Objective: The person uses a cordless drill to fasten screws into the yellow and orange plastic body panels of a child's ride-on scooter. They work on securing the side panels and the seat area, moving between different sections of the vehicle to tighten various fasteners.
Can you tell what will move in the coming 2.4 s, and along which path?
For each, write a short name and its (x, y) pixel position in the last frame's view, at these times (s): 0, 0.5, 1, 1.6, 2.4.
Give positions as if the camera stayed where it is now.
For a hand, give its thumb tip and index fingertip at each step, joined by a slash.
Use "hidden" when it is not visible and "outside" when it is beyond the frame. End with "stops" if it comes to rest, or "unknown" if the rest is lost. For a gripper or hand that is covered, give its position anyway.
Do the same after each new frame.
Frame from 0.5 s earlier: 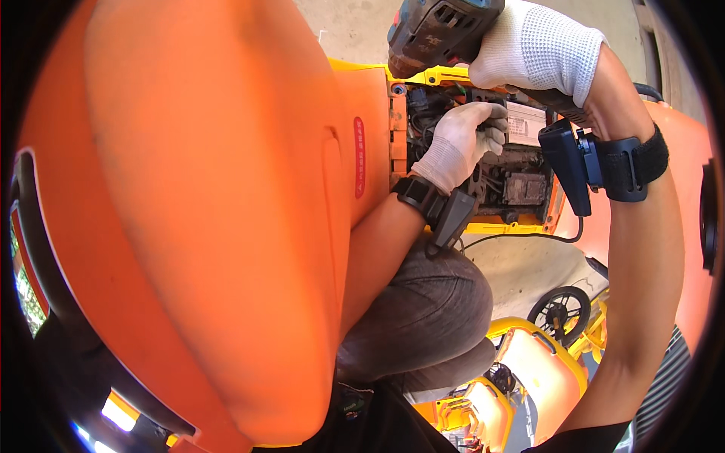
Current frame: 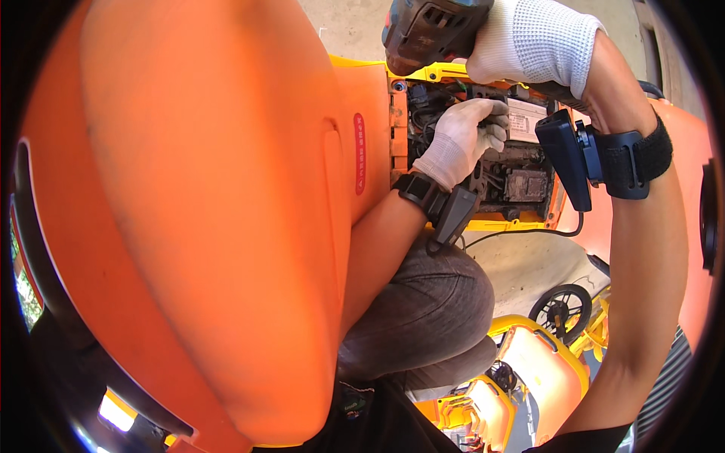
dark blue cordless drill: (450, 34) (456, 34) (456, 36) (495, 24) (521, 364)
left hand: (487, 100)/(503, 108) (489, 101)/(504, 108) (488, 101)/(504, 109) (485, 100)/(502, 109) (573, 160)/(575, 150)
right hand: (475, 65)/(460, 34) (476, 68)/(460, 36) (480, 69)/(461, 38) (546, 112)/(530, 74) (514, 359)/(514, 347)

